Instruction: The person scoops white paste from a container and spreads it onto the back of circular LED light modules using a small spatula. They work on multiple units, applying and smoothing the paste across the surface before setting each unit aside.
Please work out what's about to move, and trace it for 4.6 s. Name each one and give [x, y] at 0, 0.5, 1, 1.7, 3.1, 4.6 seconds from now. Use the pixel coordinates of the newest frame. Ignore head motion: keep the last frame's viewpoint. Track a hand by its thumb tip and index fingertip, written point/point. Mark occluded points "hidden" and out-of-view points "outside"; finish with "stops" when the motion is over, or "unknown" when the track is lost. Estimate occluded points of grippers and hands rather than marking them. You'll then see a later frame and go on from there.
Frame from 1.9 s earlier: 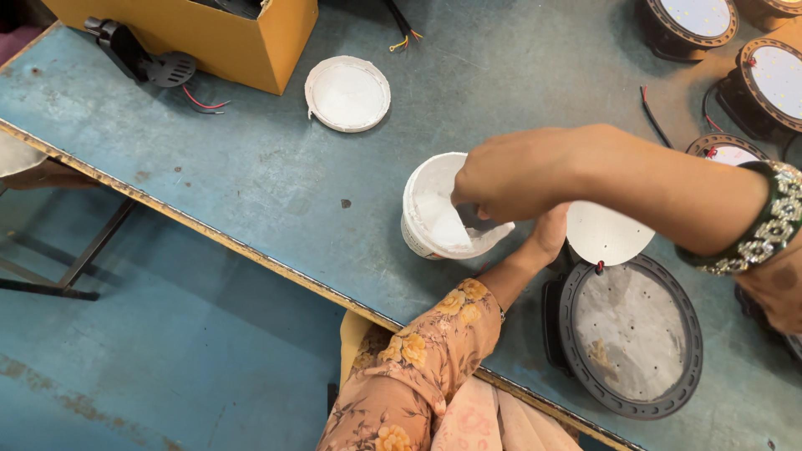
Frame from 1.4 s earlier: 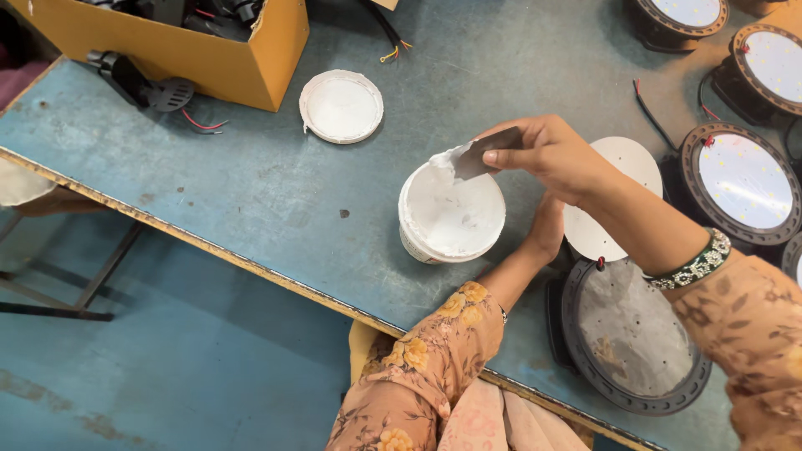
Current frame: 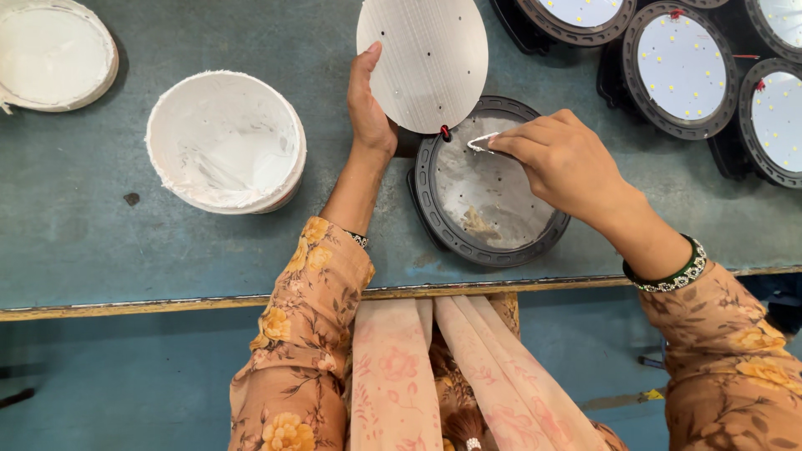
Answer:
small metal spatula: [491, 145] [498, 178] [524, 141] [527, 167] [477, 162] [532, 208]
right hand: [521, 154]/[494, 144] [528, 194]/[499, 177] [560, 146]/[526, 142] [559, 177]/[529, 167] [492, 173]/[476, 161] [563, 204]/[543, 218]

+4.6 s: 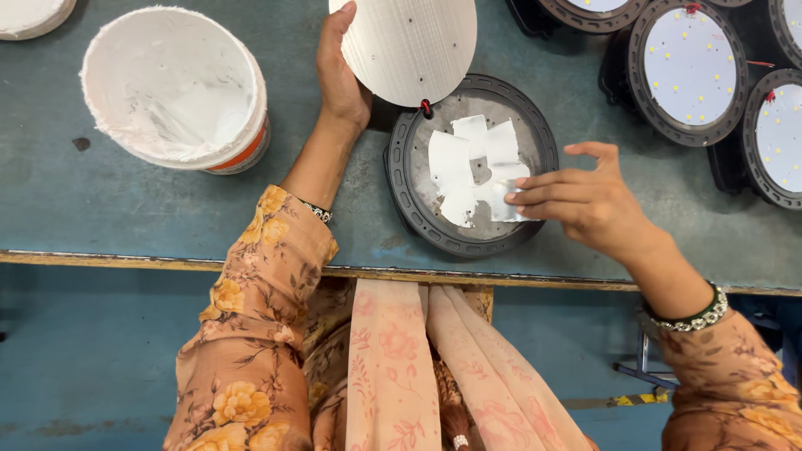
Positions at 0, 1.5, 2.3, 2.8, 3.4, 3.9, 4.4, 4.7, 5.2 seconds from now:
small metal spatula: [515, 200] [481, 199] [467, 122] [464, 149] [463, 197] [524, 193] [469, 183] [522, 198] [498, 158]
right hand: [548, 198]/[525, 211] [510, 213]/[482, 203] [479, 123]/[468, 118] [479, 154]/[467, 147] [499, 204]/[464, 201] [556, 192]/[530, 199] [497, 187]/[471, 192] [555, 199]/[528, 202] [519, 167]/[495, 155]

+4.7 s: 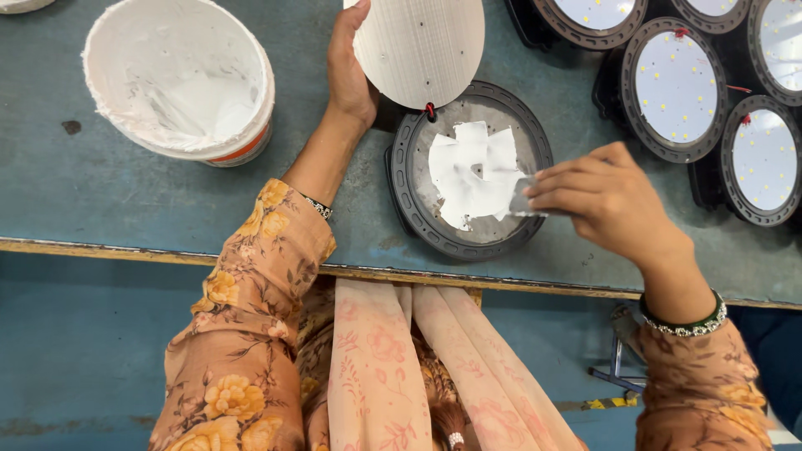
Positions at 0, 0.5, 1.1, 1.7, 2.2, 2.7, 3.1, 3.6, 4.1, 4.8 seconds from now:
small metal spatula: [529, 198] [508, 157] [476, 188] [498, 214] [554, 160] [454, 38] [402, 24] [389, 53] [419, 107] [441, 30]
round aluminium LED plate: [415, 33] [416, 27] [413, 28] [414, 28] [415, 23] [405, 2] outside outside outside [415, 10]
left hand: [356, 9]/[384, 5] [358, 5]/outside [356, 5]/[386, 0] [355, 7]/[386, 4] outside outside outside outside outside outside
right hand: [561, 200]/[536, 202] [528, 167]/[506, 155] [503, 209]/[472, 185] [529, 233]/[498, 213] [558, 170]/[559, 150] [461, 50]/[448, 24] [432, 34]/[420, 9] [411, 84]/[390, 52] [453, 132]/[429, 105] [470, 62]/[440, 41]

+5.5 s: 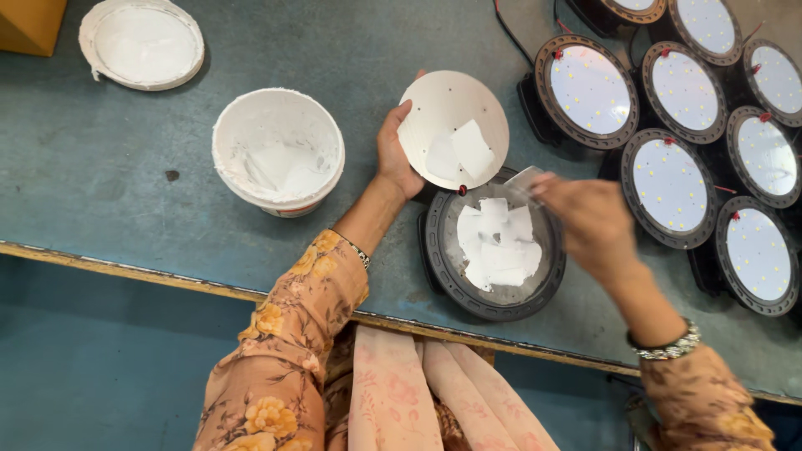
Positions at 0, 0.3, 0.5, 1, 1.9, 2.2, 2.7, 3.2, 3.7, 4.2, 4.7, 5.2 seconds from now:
small metal spatula: [526, 185] [487, 128] [469, 129] [495, 185] [486, 157] [456, 162] [455, 186] [472, 190] [470, 173] [477, 167] [476, 192] [357, 157]
left hand: [407, 100]/[428, 69] [410, 94]/[433, 63] [410, 94]/[430, 63] [407, 93]/[427, 65] [409, 93]/[414, 58] [407, 96]/[414, 61] [407, 97]/[412, 62] [407, 96]/[412, 62] [408, 96]/[415, 65] [408, 96]/[415, 63] [409, 95]/[414, 62] [397, 87]/[416, 60]
right hand: [561, 201]/[535, 186] [521, 140]/[491, 131] [499, 140]/[474, 131] [525, 204]/[498, 190] [497, 166]/[478, 152] [471, 170]/[458, 159] [478, 204]/[459, 189] [498, 209]/[475, 197] [494, 191]/[477, 175] [506, 190]/[488, 172] [506, 203]/[489, 194] [394, 157]/[366, 141]

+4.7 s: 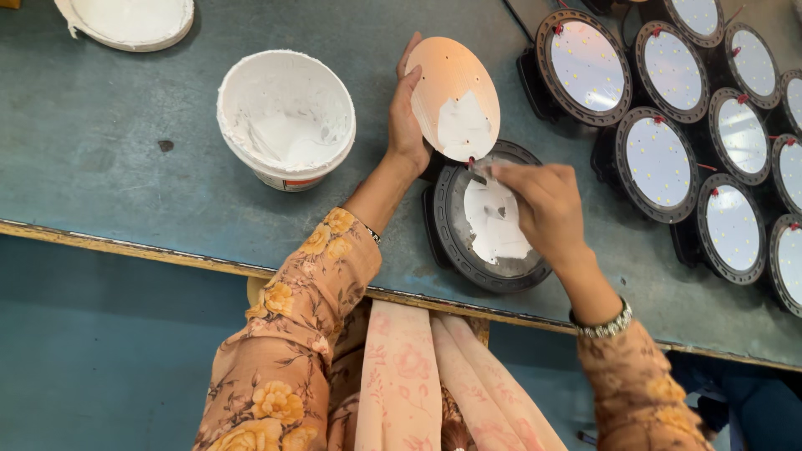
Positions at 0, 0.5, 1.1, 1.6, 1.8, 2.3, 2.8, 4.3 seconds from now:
small metal spatula: [485, 172] [378, 130] [311, 122] [304, 95] [298, 101] [294, 124] [302, 103] [449, 116]
round aluminium LED plate: [452, 99] [456, 95] [463, 88] [461, 91] [463, 85] [461, 84] [463, 90] [460, 104]
left hand: [415, 70]/[420, 35] [401, 62]/[420, 34] [411, 66]/[440, 57] [409, 64]/[443, 52] [406, 61]/[437, 50] [408, 57]/[431, 36] [411, 59]/[449, 50] [407, 62]/[437, 37]
right hand: [514, 183]/[498, 173] [416, 131]/[390, 113] [322, 120]/[307, 112] [320, 86]/[303, 71] [304, 97]/[293, 80] [295, 122]/[293, 112] [309, 94]/[294, 88] [478, 145]/[450, 125]

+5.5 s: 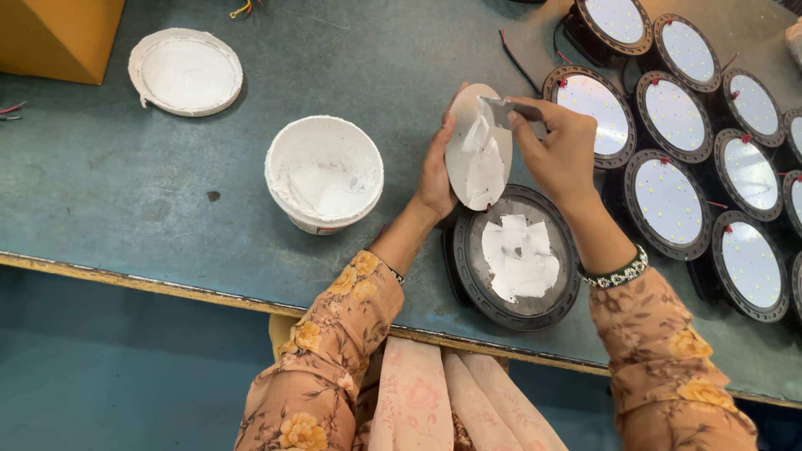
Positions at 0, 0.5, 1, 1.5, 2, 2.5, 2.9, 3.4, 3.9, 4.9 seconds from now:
small metal spatula: [508, 111] [483, 107] [452, 125] [465, 139] [450, 158] [454, 184] [492, 144] [472, 197] [464, 188] [457, 185]
left hand: [448, 117]/[469, 87] [442, 114]/[468, 87] [427, 112]/[461, 86] [425, 112]/[463, 89] [427, 111]/[462, 90] [435, 118]/[461, 91] [433, 119]/[460, 96] [434, 113]/[470, 99] [444, 117]/[460, 86] [432, 109]/[472, 108]
right hand: [514, 114]/[513, 99] [488, 114]/[486, 97] [469, 144]/[460, 120] [481, 163]/[470, 144] [461, 186]/[452, 165] [473, 211]/[453, 196] [506, 157]/[498, 142] [493, 219]/[480, 201] [473, 206]/[469, 186] [487, 193]/[470, 177]

